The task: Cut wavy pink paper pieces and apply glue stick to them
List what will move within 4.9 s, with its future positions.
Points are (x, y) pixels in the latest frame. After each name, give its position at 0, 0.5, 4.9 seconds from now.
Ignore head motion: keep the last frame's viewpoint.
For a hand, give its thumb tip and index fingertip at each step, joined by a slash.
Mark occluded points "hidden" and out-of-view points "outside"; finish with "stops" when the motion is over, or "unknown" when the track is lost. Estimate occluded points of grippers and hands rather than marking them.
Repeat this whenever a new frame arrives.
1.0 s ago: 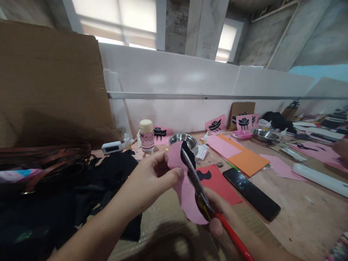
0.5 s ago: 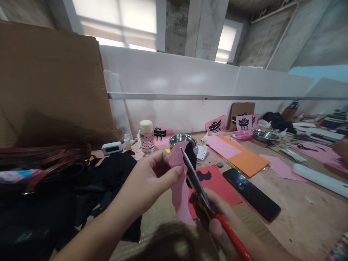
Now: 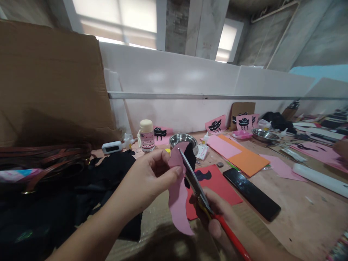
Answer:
wavy pink paper strip: (178, 190) (176, 190) (187, 204)

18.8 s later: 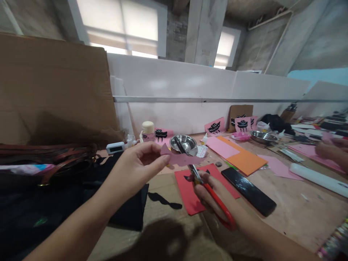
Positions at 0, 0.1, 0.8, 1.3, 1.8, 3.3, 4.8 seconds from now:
wavy pink paper strip: (178, 159) (170, 166) (154, 218) (143, 239) (144, 237) (133, 257) (167, 255)
wavy black fabric piece: (165, 201) (165, 201) (165, 201) (157, 196) (169, 202) (157, 198) (156, 193)
left hand: (172, 156)/(167, 161) (164, 160)/(158, 164) (153, 200)/(147, 196) (149, 212)/(147, 205) (149, 212)/(147, 205) (145, 223)/(143, 214) (163, 221)/(159, 227)

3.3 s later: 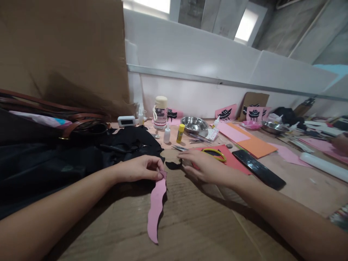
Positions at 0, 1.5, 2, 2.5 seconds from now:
wavy pink paper strip: (156, 206) (188, 207) (193, 204) (192, 193)
left hand: (167, 180)/(162, 176) (184, 180)/(178, 187) (181, 178)/(177, 181) (180, 176)/(177, 178)
right hand: (185, 166)/(176, 163) (180, 175)/(179, 179) (203, 152)/(199, 147) (207, 160)/(196, 148)

